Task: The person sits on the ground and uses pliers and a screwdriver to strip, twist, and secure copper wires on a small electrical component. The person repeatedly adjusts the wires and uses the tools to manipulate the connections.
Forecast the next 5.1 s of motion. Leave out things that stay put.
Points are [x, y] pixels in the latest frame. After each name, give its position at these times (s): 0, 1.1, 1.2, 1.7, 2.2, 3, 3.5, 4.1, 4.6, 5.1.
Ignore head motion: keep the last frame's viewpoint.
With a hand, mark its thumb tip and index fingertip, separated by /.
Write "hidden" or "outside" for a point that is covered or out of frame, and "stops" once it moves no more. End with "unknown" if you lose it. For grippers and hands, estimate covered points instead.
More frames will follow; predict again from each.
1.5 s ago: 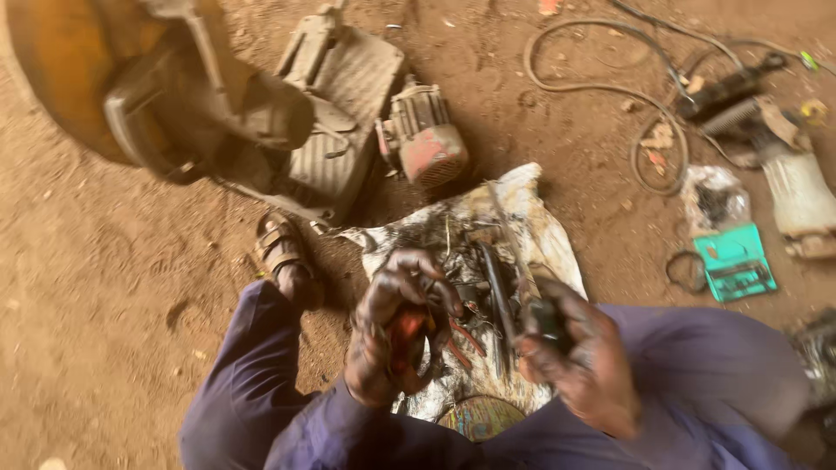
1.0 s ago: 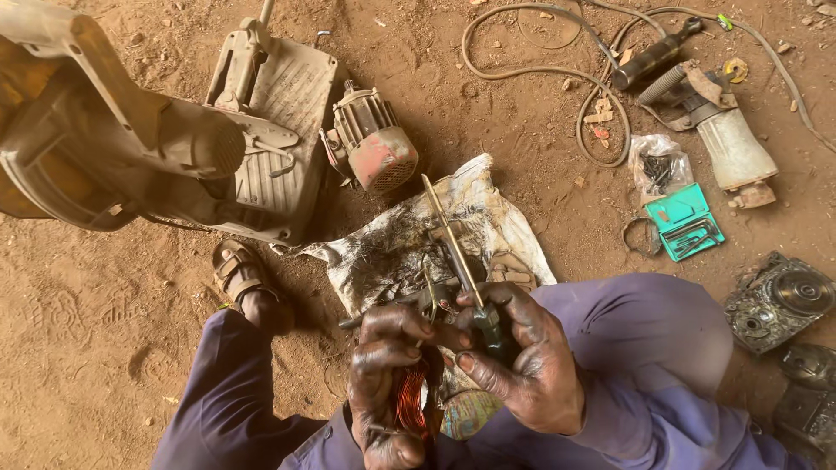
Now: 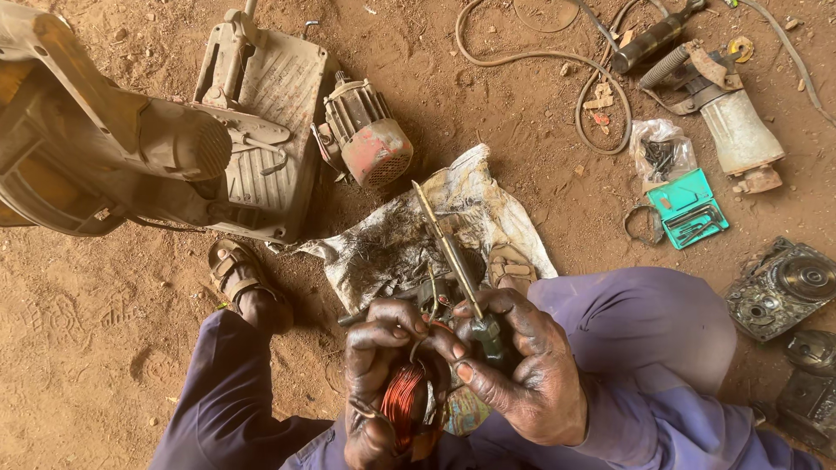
green-handled screwdriver: [464, 285] [458, 290] [459, 290] [459, 296] [466, 326] [470, 297] [460, 303] [441, 284] [453, 269] [447, 282]
copper wire coil: [411, 399] [407, 395] [408, 395] [408, 392] [413, 388] [421, 385] [419, 352] [426, 352] [432, 339] [433, 329]
brown insulation paper piece: hidden [414, 436] [412, 435] [411, 432] [403, 417] [415, 419] [425, 362] [426, 368] [433, 363] [441, 357]
left hand: [371, 421]/[405, 332] [349, 395]/[402, 319] [352, 390]/[405, 317] [351, 371]/[410, 308] [354, 339]/[425, 299] [378, 368]/[429, 311] [377, 294]/[414, 297] [399, 305]/[427, 295] [407, 298]/[423, 305] [420, 301]/[423, 304]
right hand: [463, 370]/[465, 313] [462, 374]/[461, 315] [460, 374]/[460, 317] [459, 376]/[462, 318] [446, 379]/[467, 323] [466, 356]/[476, 313] [446, 367]/[455, 302] [442, 347]/[443, 294] [439, 332]/[446, 288] [436, 345]/[438, 295]

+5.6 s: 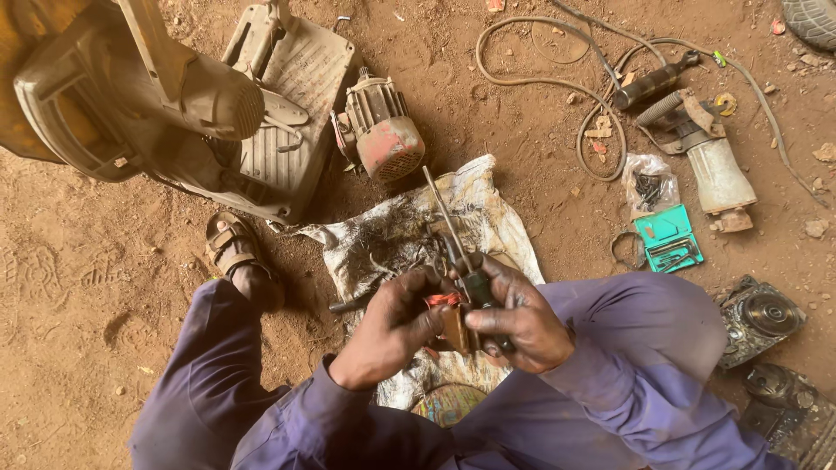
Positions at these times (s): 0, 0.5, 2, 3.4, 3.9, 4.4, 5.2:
green-handled screwdriver: [465, 261] [458, 260] [476, 249] [521, 235] [531, 225] [488, 230] [468, 268]
copper wire coil: [444, 316] [425, 291] [429, 287] [419, 274] [423, 283] [369, 299] [328, 270]
brown insulation paper piece: [453, 329] [443, 294] [447, 298] [475, 253] [472, 251] [466, 288] [455, 353]
left hand: [448, 310]/[449, 301] [435, 288]/[428, 281] [438, 278]/[427, 278] [391, 266]/[393, 264] [385, 275]/[390, 272] [341, 272]/[344, 277] [292, 247]/[295, 257]
right hand: [468, 319]/[454, 277] [439, 313]/[463, 279] [456, 292]/[462, 271] [489, 261]/[493, 252] [509, 248]/[519, 240] [477, 268]/[475, 258] [466, 324]/[465, 304]

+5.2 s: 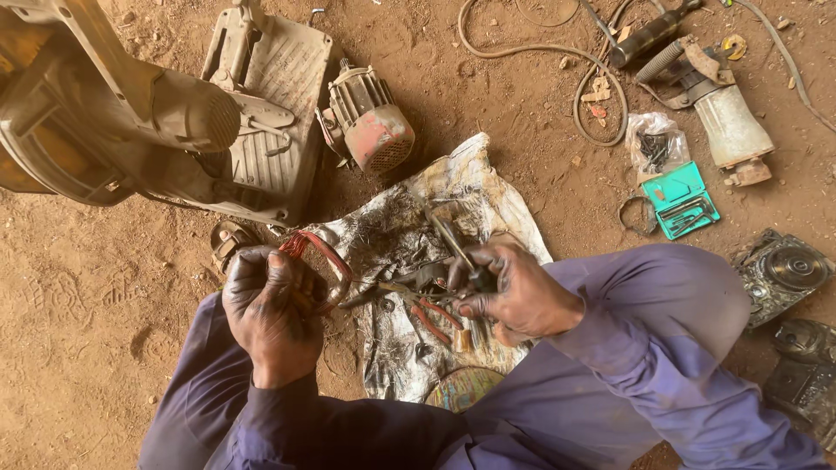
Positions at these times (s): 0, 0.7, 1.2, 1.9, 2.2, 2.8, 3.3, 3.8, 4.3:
copper wire coil: [315, 272] [327, 256] [320, 268] [309, 301] [297, 295] [310, 268] [342, 278] stops
red-handled pliers: [426, 311] [426, 311] [426, 311] [402, 297] [415, 318] [404, 353] [405, 335] [406, 320] [401, 316]
left hand: [276, 252]/[279, 262] [316, 259]/[308, 256] [319, 278]/[312, 270] [290, 320]/[279, 295] [277, 303]/[266, 289] [292, 272]/[280, 256] [327, 276]/[318, 262] [330, 280]/[319, 265] [334, 282]/[324, 264]
right hand: [463, 311]/[459, 291] [470, 279]/[468, 271] [442, 336]/[442, 328] [423, 312]/[421, 303] [426, 334]/[408, 326] [431, 363]/[401, 329] [428, 349]/[393, 305] [421, 337]/[394, 303] [412, 318]/[389, 303]

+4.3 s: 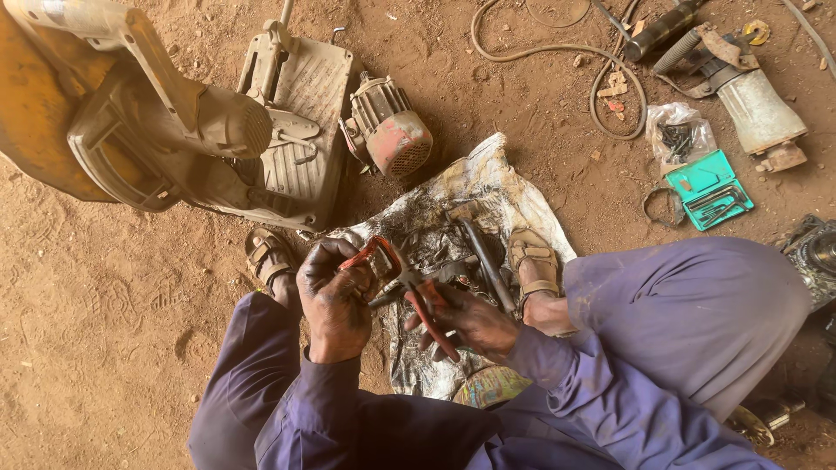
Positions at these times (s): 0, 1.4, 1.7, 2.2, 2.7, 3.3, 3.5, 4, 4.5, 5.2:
copper wire coil: [372, 268] [405, 256] [459, 256] [554, 226] [528, 239] [488, 294] [474, 291] [464, 283] stops
red-handled pliers: [425, 300] [480, 328] stops
brown insulation paper piece: hidden [392, 273] [448, 272] [534, 234] [514, 246] [496, 316] [484, 307] [478, 290] stops
left hand: [360, 272]/[350, 256] [382, 263]/[383, 248] [386, 258]/[375, 229] [438, 321]/[374, 265] [454, 307]/[448, 269] [471, 289]/[469, 259] [448, 283]/[457, 280] [445, 277]/[458, 260] [442, 280]/[446, 253] [436, 283]/[439, 256]
right hand: [436, 308]/[413, 296] [434, 283]/[432, 282] [484, 257]/[473, 254] [572, 243]/[566, 238] [541, 254]/[538, 253] [502, 293]/[491, 283] [503, 281]/[488, 253] [492, 289]/[481, 276] stops

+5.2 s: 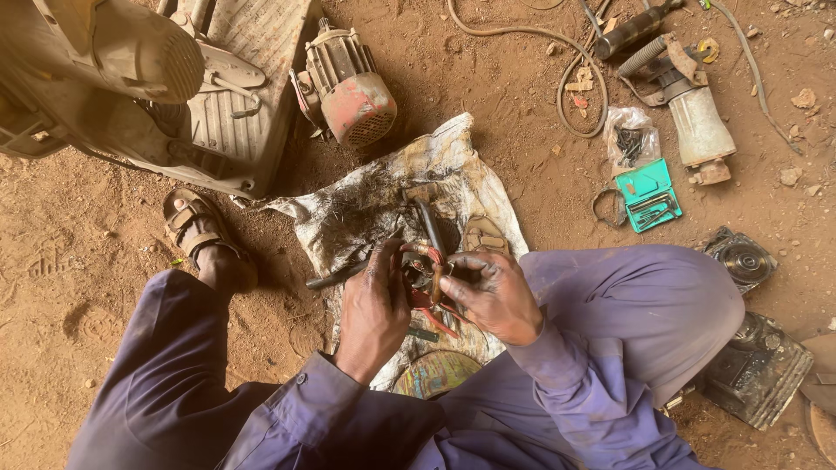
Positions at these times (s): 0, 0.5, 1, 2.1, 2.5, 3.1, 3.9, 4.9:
copper wire coil: [421, 274] [422, 281] [427, 272] [426, 266] [402, 248] [413, 261] [417, 266] [265, 264]
brown insulation paper piece: [435, 285] [428, 291] [426, 276] [431, 256] [427, 274] [419, 264] hidden [520, 214]
left hand: [395, 273]/[400, 243] [406, 268]/[418, 245] [402, 261]/[404, 239] [415, 260]/[411, 266] [378, 225]/[383, 226] [404, 246]/[398, 255] [415, 259]/[404, 259] [265, 243]/[281, 235]
right hand: [447, 281]/[441, 274] [440, 283]/[429, 277] [439, 290]/[426, 267] [431, 258]/[442, 275] [443, 281]/[437, 288] [440, 286]/[428, 252] [426, 277]/[421, 254] [538, 214]/[528, 197]

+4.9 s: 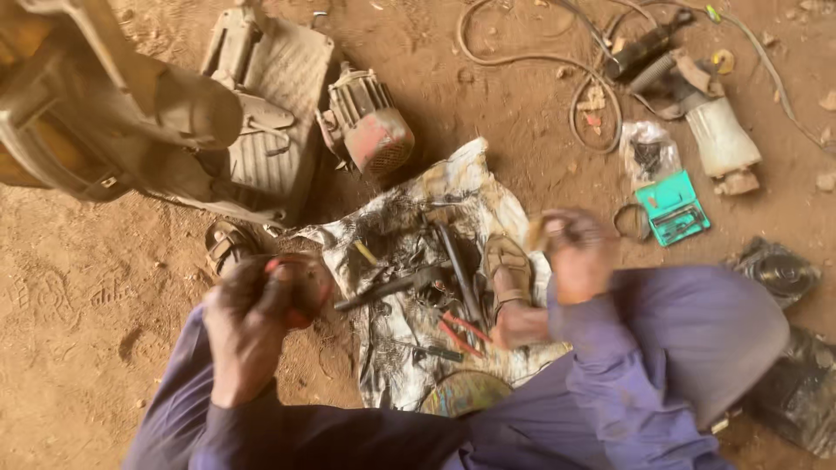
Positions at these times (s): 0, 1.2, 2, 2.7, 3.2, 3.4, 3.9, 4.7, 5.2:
copper wire coil: [295, 287] [342, 276] [345, 281] [355, 289] [377, 279] [339, 254] [379, 277] [420, 295] [429, 301]
red-handled pliers: [456, 332] [434, 322] [410, 293] [411, 289] [404, 286] [443, 261] [442, 308] [458, 340] [458, 340]
brown insulation paper piece: [534, 232] hidden [459, 345] stops
left hand: [295, 268]/[309, 261] [335, 281]/[329, 278] [342, 277]/[344, 273] [359, 285]/[358, 280] [371, 261]/[372, 280] [330, 247]/[345, 243] [349, 278]/[370, 263] [411, 323]/[424, 307] [412, 319]/[419, 295]
right hand: [553, 232]/[542, 216] [432, 342]/[437, 342] [449, 330]/[409, 285] [440, 321]/[409, 283] [412, 304]/[402, 307] [433, 285]/[424, 277] [442, 323]/[448, 316] [445, 306]/[442, 298] [470, 307]/[454, 298]

